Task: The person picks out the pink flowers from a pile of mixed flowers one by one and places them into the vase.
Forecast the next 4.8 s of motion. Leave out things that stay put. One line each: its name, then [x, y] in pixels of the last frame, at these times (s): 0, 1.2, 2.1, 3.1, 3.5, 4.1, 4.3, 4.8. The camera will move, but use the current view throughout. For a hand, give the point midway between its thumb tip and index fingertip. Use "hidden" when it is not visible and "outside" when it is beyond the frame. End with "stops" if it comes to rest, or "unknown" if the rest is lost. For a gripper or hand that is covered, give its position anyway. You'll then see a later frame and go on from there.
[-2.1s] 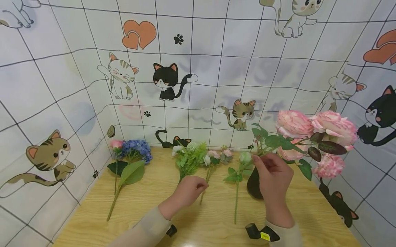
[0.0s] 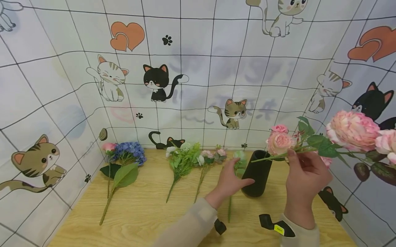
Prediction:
pink peony stem with two large blooms: [356, 141] [351, 142] [345, 140] [310, 136] [296, 145] [277, 148] stops
left hand: [250, 168] [260, 169] [259, 171] stops
right hand: [296, 149] [296, 146] [297, 145] [278, 147] [272, 147] [265, 155] [266, 165] [265, 175]

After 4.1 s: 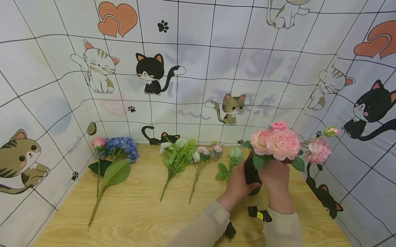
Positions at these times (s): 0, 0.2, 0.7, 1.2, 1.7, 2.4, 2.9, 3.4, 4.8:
right hand: [265, 153] [266, 164] [264, 174] [266, 169] [266, 159] [259, 156] stops

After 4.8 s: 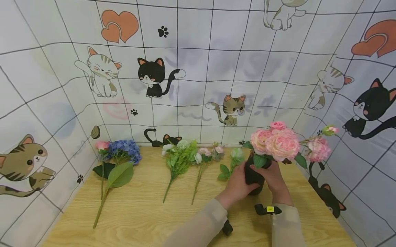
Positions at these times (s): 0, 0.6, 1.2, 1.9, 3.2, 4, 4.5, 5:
left hand: [256, 172] [252, 177] [234, 171] [223, 168] [196, 159] [181, 158] [173, 161] [165, 162]

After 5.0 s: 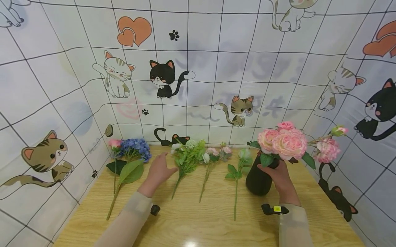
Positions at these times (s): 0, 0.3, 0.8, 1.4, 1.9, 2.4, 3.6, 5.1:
left hand: [174, 160] [170, 160] [166, 161] [159, 163] [153, 166] [145, 168] [124, 172] [117, 186]

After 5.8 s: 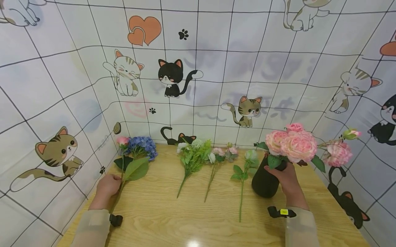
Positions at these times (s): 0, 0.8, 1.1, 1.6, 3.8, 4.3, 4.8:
single pink rosebud stem: [123, 156] [123, 156] [123, 155] [123, 155] [160, 126] [183, 124] [194, 126]
left hand: [122, 181] [121, 187] [120, 187] [121, 181] [160, 158] [181, 158] [189, 162]

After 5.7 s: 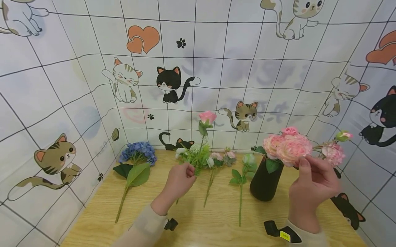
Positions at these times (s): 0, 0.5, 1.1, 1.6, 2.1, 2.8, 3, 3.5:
single pink rosebud stem: [203, 138] [208, 138] [212, 141] [222, 147] [226, 150] [229, 152] [230, 153] [233, 153]
left hand: [198, 176] [202, 179] [209, 184] [216, 191] [219, 195] [220, 197] stops
right hand: [306, 156] [268, 161] [241, 161] [228, 165] [225, 167] [226, 168] [226, 168] [229, 167]

